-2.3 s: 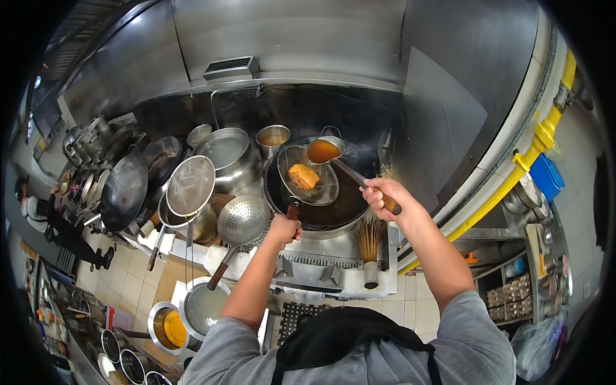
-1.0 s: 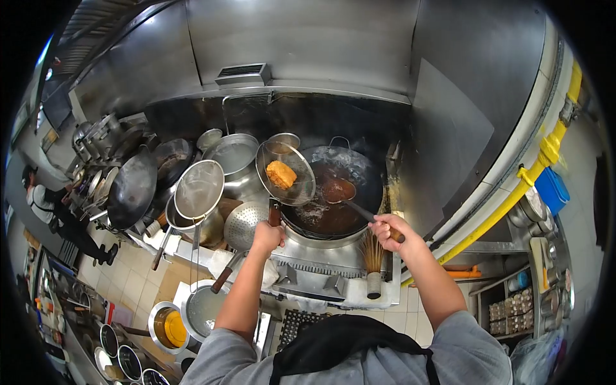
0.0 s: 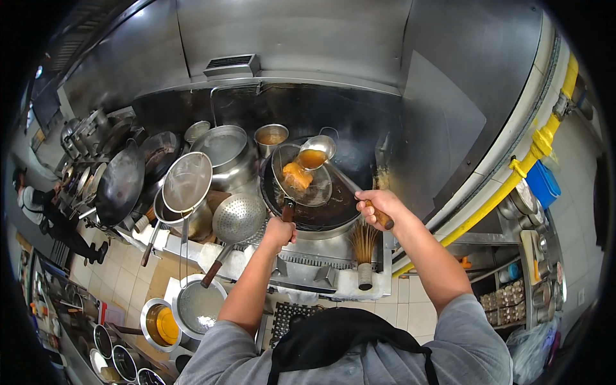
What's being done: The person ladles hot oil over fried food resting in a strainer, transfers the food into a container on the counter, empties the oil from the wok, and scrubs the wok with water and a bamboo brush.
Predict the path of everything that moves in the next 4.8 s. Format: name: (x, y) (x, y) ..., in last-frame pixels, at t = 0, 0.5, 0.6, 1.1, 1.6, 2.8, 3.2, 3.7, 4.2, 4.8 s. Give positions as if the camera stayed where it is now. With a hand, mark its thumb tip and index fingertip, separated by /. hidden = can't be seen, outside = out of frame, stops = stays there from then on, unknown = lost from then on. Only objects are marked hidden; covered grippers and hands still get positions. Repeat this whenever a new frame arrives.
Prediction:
long steel ladle with wooden grip: (341, 175) (342, 175) (351, 176) (351, 197) (345, 179) (342, 154) (358, 159) (382, 150) (338, 189) (346, 187)
wire mesh strainer with wooden handle: (300, 181) (296, 183) (291, 181) (277, 177) (303, 183) (299, 175) (296, 185) (310, 181) (259, 174) (179, 188)
golden piece of fried food: (297, 176) (295, 178) (289, 176) (274, 171) (301, 178) (296, 171) (300, 182) (320, 175) (298, 158) (315, 159)
left hand: (294, 225)/(294, 229) (291, 227)/(289, 230) (286, 228)/(285, 230) (276, 225)/(276, 227) (297, 227)/(295, 231) (292, 228)/(291, 229) (294, 233)/(292, 233) (304, 229)/(302, 231) (252, 235)/(251, 236) (249, 277)/(240, 273)
right hand: (358, 194)/(364, 199) (356, 212)/(357, 212) (362, 213)/(366, 210) (375, 208)/(373, 214) (364, 195)/(369, 201) (363, 195)/(361, 193) (375, 195)/(375, 192) (399, 194)/(400, 182) (377, 209)/(368, 213) (381, 211)/(373, 213)

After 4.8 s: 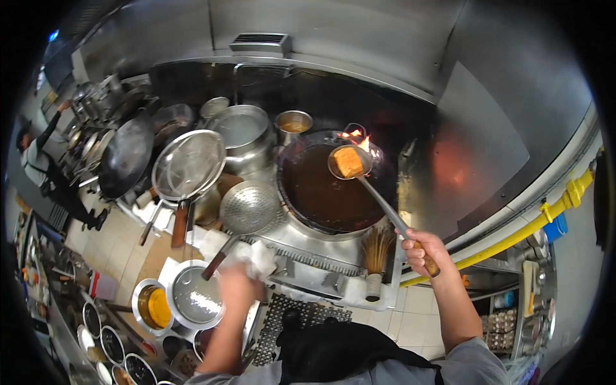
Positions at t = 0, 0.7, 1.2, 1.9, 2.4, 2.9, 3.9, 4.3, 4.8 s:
long steel ladle with wooden grip: (378, 198) (381, 208) (358, 240) hidden hidden hidden (380, 221) (377, 217) (368, 205)
golden piece of fried food: (348, 162) (342, 172) (302, 264) hidden hidden hidden hidden hidden hidden
left hand: (256, 279)/(247, 273) (330, 324)/(328, 321) outside outside outside outside outside (284, 359)/(278, 360) (269, 258)/(255, 254)
right hand: (411, 231)/(402, 231) (423, 235)/(410, 237) (423, 257)/(424, 267) unknown

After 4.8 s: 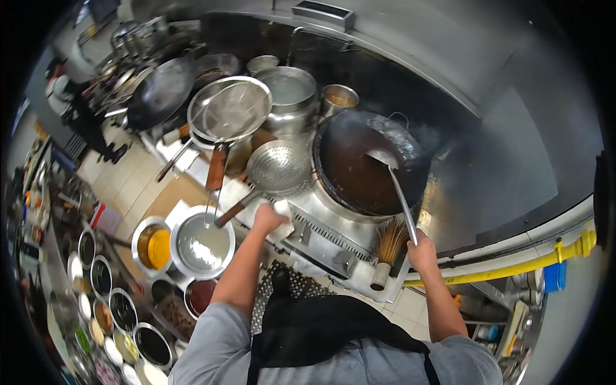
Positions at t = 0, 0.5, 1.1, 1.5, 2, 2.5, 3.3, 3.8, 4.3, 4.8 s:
long steel ladle with wooden grip: (399, 193) (413, 183) (425, 124) (415, 114) (403, 98) (367, 53) (290, 29) (278, 28) stops
large black two-handled wok: (371, 164) (371, 164) (371, 162) (369, 162) (358, 169) (320, 150) (283, 136) (280, 130) stops
white wadded cloth: (280, 220) (326, 210) (350, 211) (354, 216) (343, 227) (293, 226) (245, 214) (245, 198) (246, 201) (239, 203)
left hand: (288, 220)/(274, 214) (329, 196)/(337, 200) (354, 203)/(357, 206) (355, 207)/(357, 211) (343, 216)/(347, 219) (293, 213)/(301, 213) (240, 197)/(253, 196) (239, 181)/(253, 180) (238, 182)/(253, 180) (231, 183)/(248, 181)
right hand: (413, 241)/(419, 230) (410, 235)/(413, 227) (440, 147)/(438, 142) (437, 140)/(438, 139) (433, 115)/(434, 113) (417, 70)/(418, 67) (345, 25)/(346, 26) (329, 22)/(330, 23) (329, 18)/(329, 20) (323, 20)/(322, 21)

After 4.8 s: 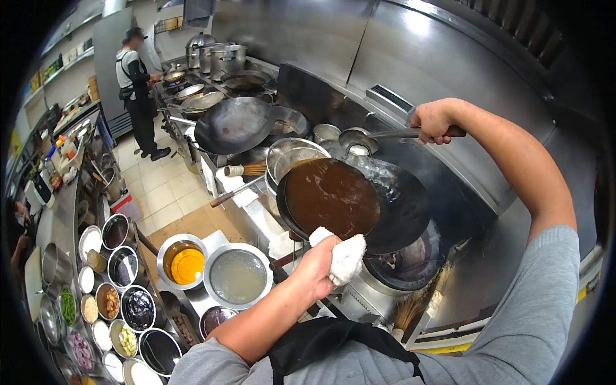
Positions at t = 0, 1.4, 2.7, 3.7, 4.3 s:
long steel ladle with wooden grip: (390, 134) (377, 123) (348, 100) (423, 164) (367, 177)
large black two-handled wok: (353, 205) (359, 192) (360, 160) (393, 244) (403, 245)
white wadded cloth: (345, 256) (361, 232) (352, 216) (373, 287) (387, 281)
left hand: (341, 240)/(355, 242) (355, 218)/(370, 217) (344, 201)/(361, 202) (376, 277)/(373, 283) (391, 273)/(393, 278)
right hand: (425, 143)/(422, 141) (417, 126)/(412, 124) (381, 97)/(378, 97) (431, 176)/(435, 181) (382, 178)/(387, 183)

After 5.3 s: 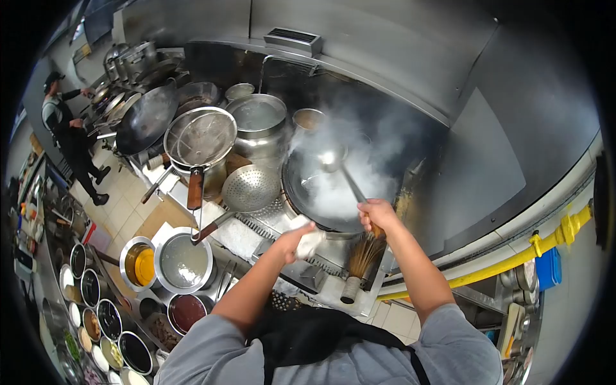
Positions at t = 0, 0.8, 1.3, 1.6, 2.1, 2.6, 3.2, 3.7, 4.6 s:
long steel ladle with wooden grip: (350, 183) (247, 202) (241, 201) stops
large black two-handled wok: (340, 183) (340, 183) (340, 183) (340, 183) (336, 188) (325, 187) (333, 183) (350, 181) (339, 181)
white wadded cloth: (307, 239) (218, 293) (251, 277) (264, 269) (315, 227) (277, 227) (273, 212) (288, 220) (299, 219)
bamboo wok brush: (359, 267) (359, 267) (358, 268) (398, 224) (326, 179) (401, 180) (393, 201) (388, 216) (412, 118)
left hand: (312, 228)/(316, 233) (200, 287)/(220, 289) (246, 277)/(259, 270) (266, 254)/(277, 261) (318, 217)/(324, 221) (283, 219)/(283, 220) (281, 214)/(273, 207) (295, 230)/(285, 217) (305, 212)/(305, 215)
right hand: (359, 205)/(360, 208) (234, 231)/(245, 226) (349, 287)/(353, 288) (386, 264)/(391, 255) (337, 172)/(340, 173) (414, 195)/(418, 190) (401, 210)/(401, 207) (379, 236)/(390, 230) (402, 147)/(415, 140)

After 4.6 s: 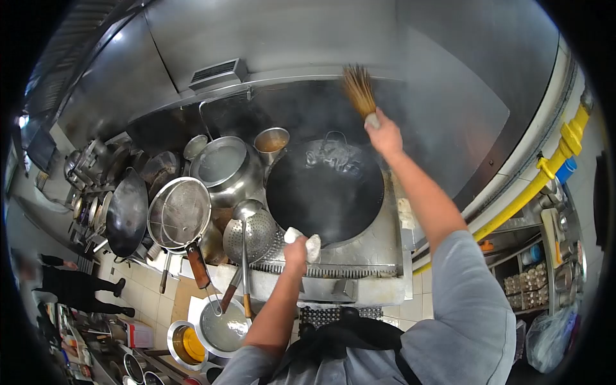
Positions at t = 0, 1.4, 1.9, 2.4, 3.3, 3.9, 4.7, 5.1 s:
long steel ladle with wooden grip: (244, 250) (244, 252) (247, 256) (238, 184) (252, 177) (371, 188) (418, 146) (323, 124)
white wadded cloth: (306, 244) (276, 282) stops
bamboo wok brush: (363, 98) (384, 252) (378, 264) stops
left hand: (307, 239)/(309, 242) (276, 285)/(251, 271) (252, 302)/(249, 298) (246, 346)/(247, 337) (253, 337)/(249, 325) (280, 325)/(279, 312) (298, 327)/(295, 315) (280, 344)/(278, 333)
right hand: (368, 132)/(378, 117) (381, 287)/(401, 268) (263, 291)/(269, 281) (249, 221)/(253, 218) (262, 181)/(260, 190) (400, 199)/(391, 207) (441, 170)/(421, 166) (340, 159)/(332, 158)

